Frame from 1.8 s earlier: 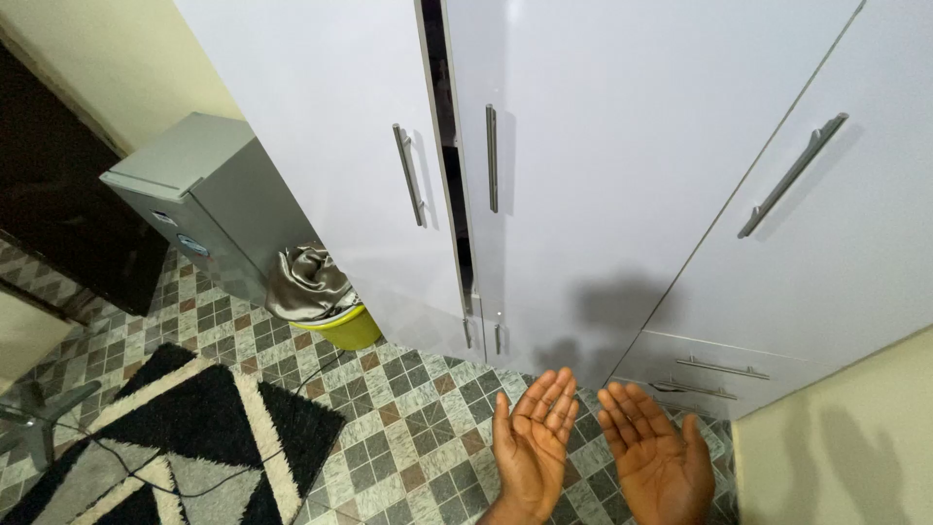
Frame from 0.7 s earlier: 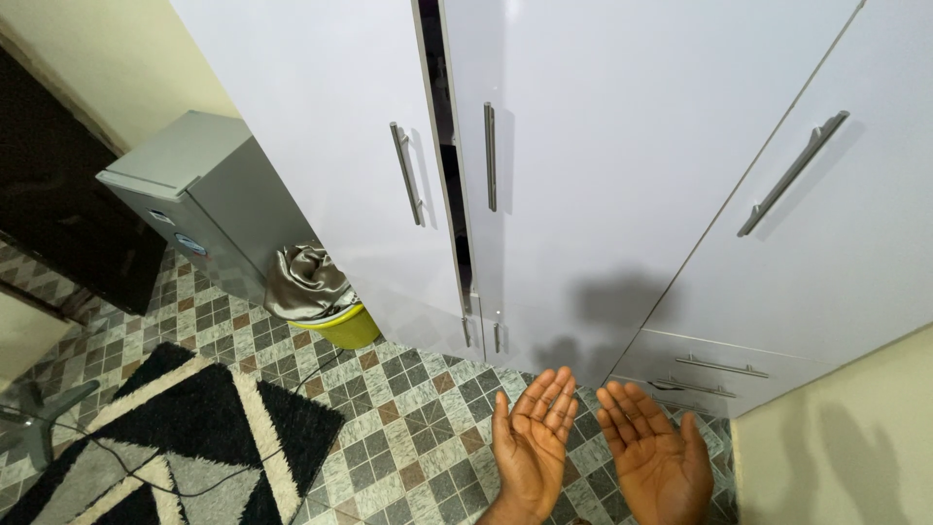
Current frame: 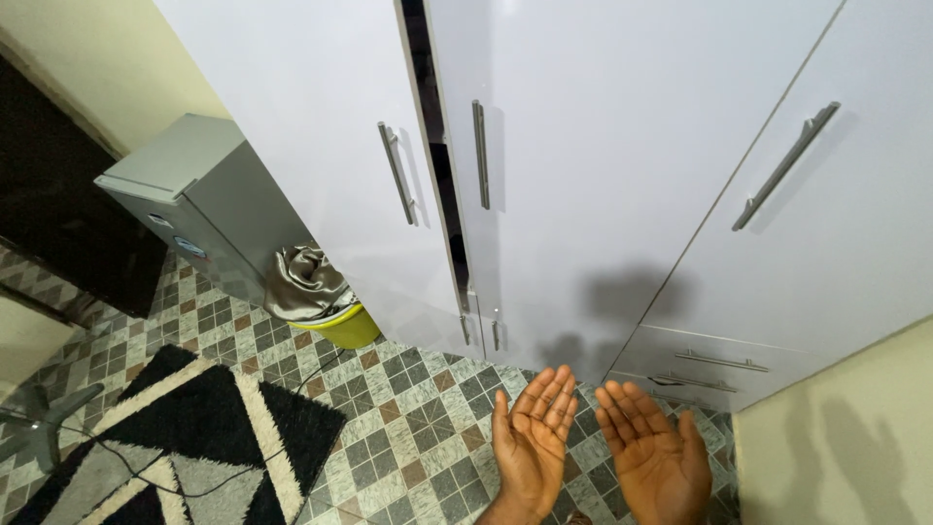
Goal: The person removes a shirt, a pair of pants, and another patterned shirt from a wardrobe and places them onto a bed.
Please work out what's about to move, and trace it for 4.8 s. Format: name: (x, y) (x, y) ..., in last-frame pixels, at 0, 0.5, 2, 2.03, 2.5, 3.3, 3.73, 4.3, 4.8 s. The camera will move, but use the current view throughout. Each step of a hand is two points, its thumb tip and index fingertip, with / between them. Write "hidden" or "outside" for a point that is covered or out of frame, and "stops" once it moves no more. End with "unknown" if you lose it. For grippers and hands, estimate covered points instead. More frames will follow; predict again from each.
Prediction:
white wardrobe door: (816, 197) (816, 197) outside outside outside outside (765, 372) stops
left hand: (496, 393)/(551, 370) (512, 388)/(567, 368) (591, 332)/(651, 336) (594, 335)/(654, 339) (653, 377)/(717, 386) (674, 412)/(743, 418) (564, 405)/(620, 395) (392, 371)/(441, 345) (380, 334)/(431, 313)
right hand: (689, 410)/(627, 385) (708, 412)/(644, 385) (811, 313)/(803, 289) (813, 326)/(805, 301) outside outside (703, 487)/(726, 454) (489, 388)/(494, 355) (508, 339)/(506, 318)

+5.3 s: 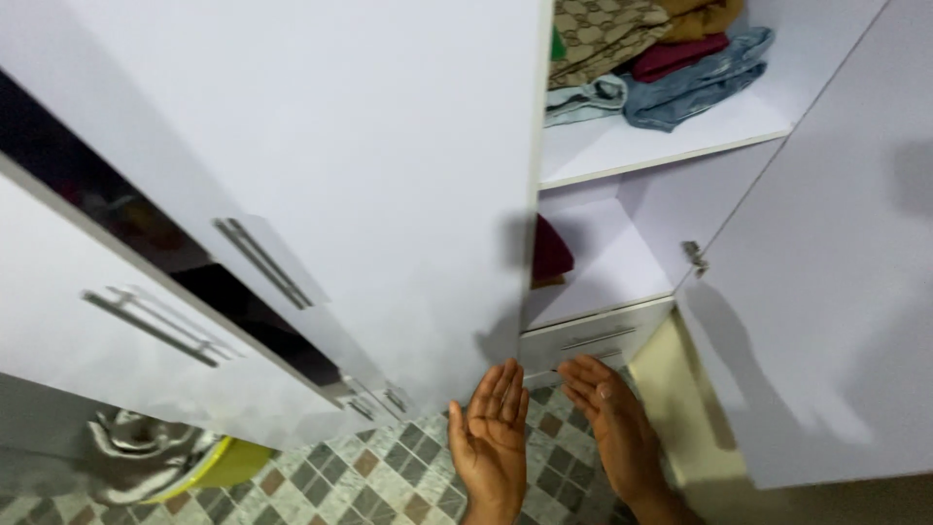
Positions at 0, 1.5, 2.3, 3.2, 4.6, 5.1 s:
maroon shirt: (550, 248) (550, 248) (577, 194) outside outside outside
left hand: (450, 404)/(497, 366) (548, 246)/(557, 232) (539, 284)/(547, 270) outside outside outside
right hand: (605, 386)/(581, 359) (584, 228)/(578, 234) (575, 224)/(568, 225) (621, 430)/(600, 458) outside outside

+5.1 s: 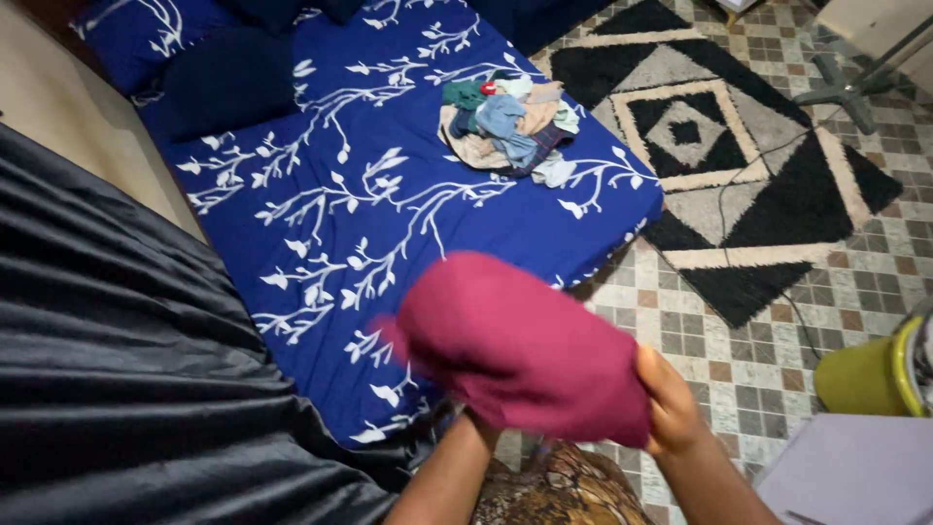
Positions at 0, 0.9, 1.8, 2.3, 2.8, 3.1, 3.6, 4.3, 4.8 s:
maroon shirt: (518, 350) (442, 366) (421, 361) (411, 364) (416, 346) (475, 298) (466, 290) (377, 268) (305, 198)
left hand: (493, 316)/(536, 311) (411, 368)/(422, 322) (448, 290)/(438, 243) (447, 276)/(443, 228) (370, 304)/(373, 287) (455, 363)/(449, 336) (369, 351)/(377, 329) (237, 212)/(241, 192) (245, 159)/(223, 130)
right hand: (650, 353)/(592, 341) (512, 291)/(502, 283) (490, 367)/(459, 358) (462, 345)/(457, 328) (477, 261)/(471, 266) (497, 245)/(490, 247) (542, 190)/(532, 199) (482, 245)/(467, 226) (487, 278)/(470, 275)

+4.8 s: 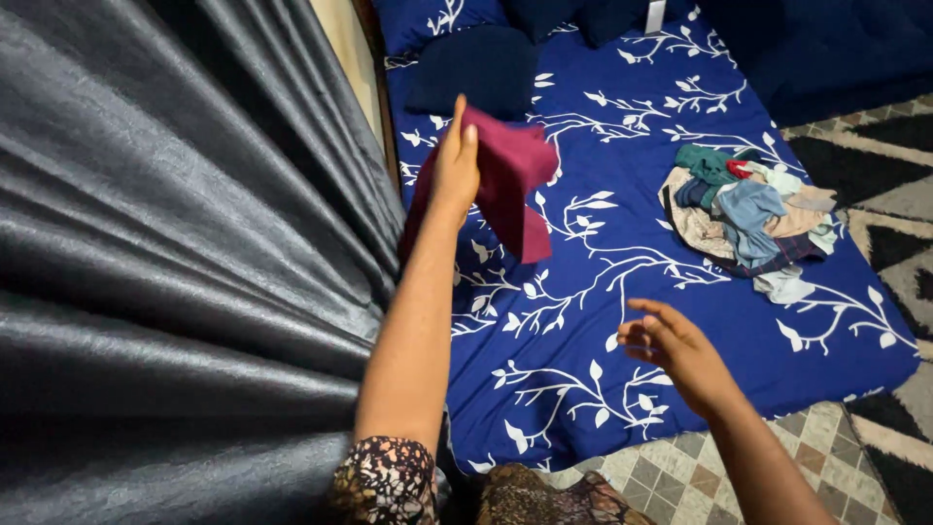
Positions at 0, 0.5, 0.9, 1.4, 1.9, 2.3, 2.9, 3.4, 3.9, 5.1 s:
maroon shirt: (496, 175) (495, 234) stops
left hand: (471, 128)/(463, 99) (494, 236)/(505, 217) (651, 343)/(688, 330) (916, 486)/outside outside unknown
right hand: (649, 317)/(630, 305) (667, 341)/(643, 335) (820, 394)/(754, 378) outside outside unknown

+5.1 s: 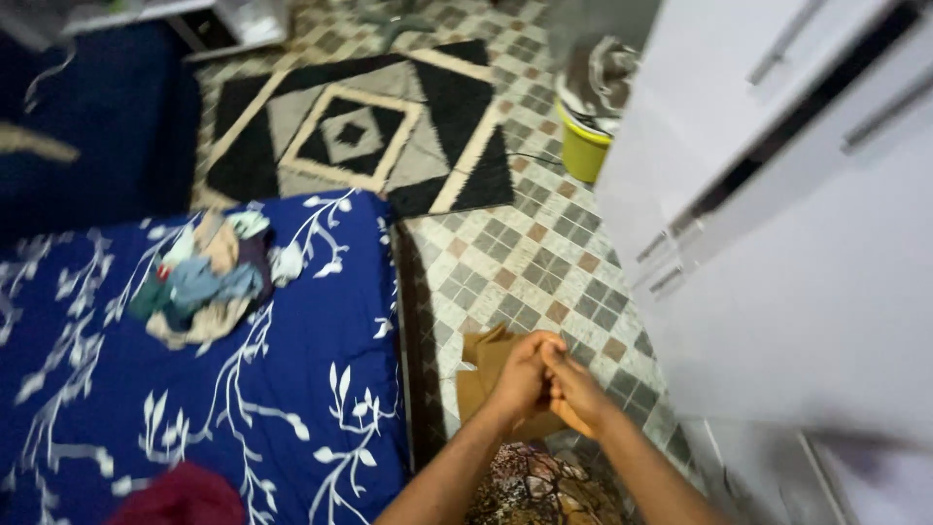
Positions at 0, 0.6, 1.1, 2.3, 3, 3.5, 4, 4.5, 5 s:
mustard brown pants: (493, 379) (509, 313) (509, 313) (479, 245) (449, 240) (441, 242) (387, 307) (335, 410) (204, 484)
left hand: (552, 348)/(564, 351) (451, 244)/(479, 240) (450, 203)/(473, 204) (430, 251)/(443, 247) (440, 247)/(446, 240) (361, 269)/(357, 258) (398, 334)/(359, 331) (332, 417)/(293, 433) outside
right hand: (551, 346)/(530, 350) (533, 233)/(516, 247) (512, 267)/(517, 270) (512, 251)/(499, 249) (496, 164)/(479, 169) (485, 178)/(473, 177) (371, 244)/(358, 250) (330, 366)/(322, 378) (314, 368)/(306, 379)

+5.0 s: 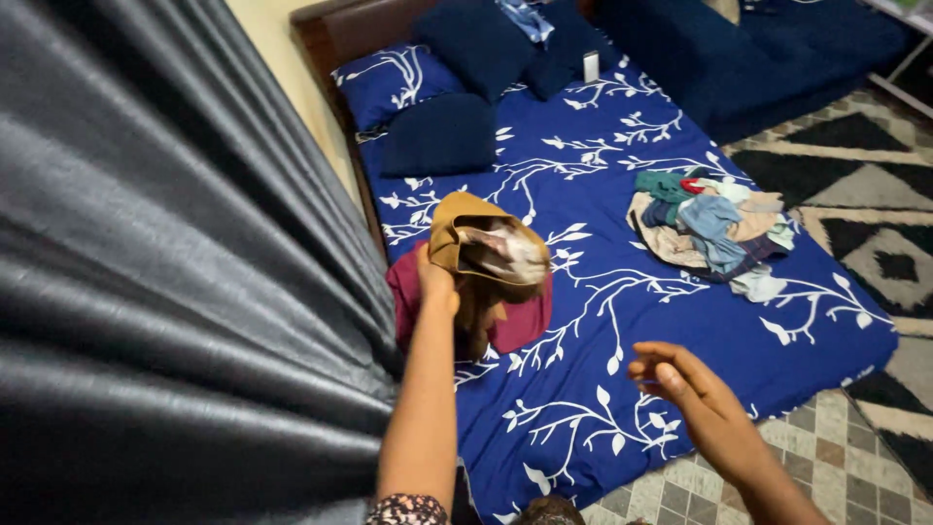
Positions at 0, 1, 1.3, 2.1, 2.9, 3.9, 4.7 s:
left hand: (441, 243)/(439, 235) outside outside unknown
right hand: (664, 365)/(636, 352) outside outside unknown

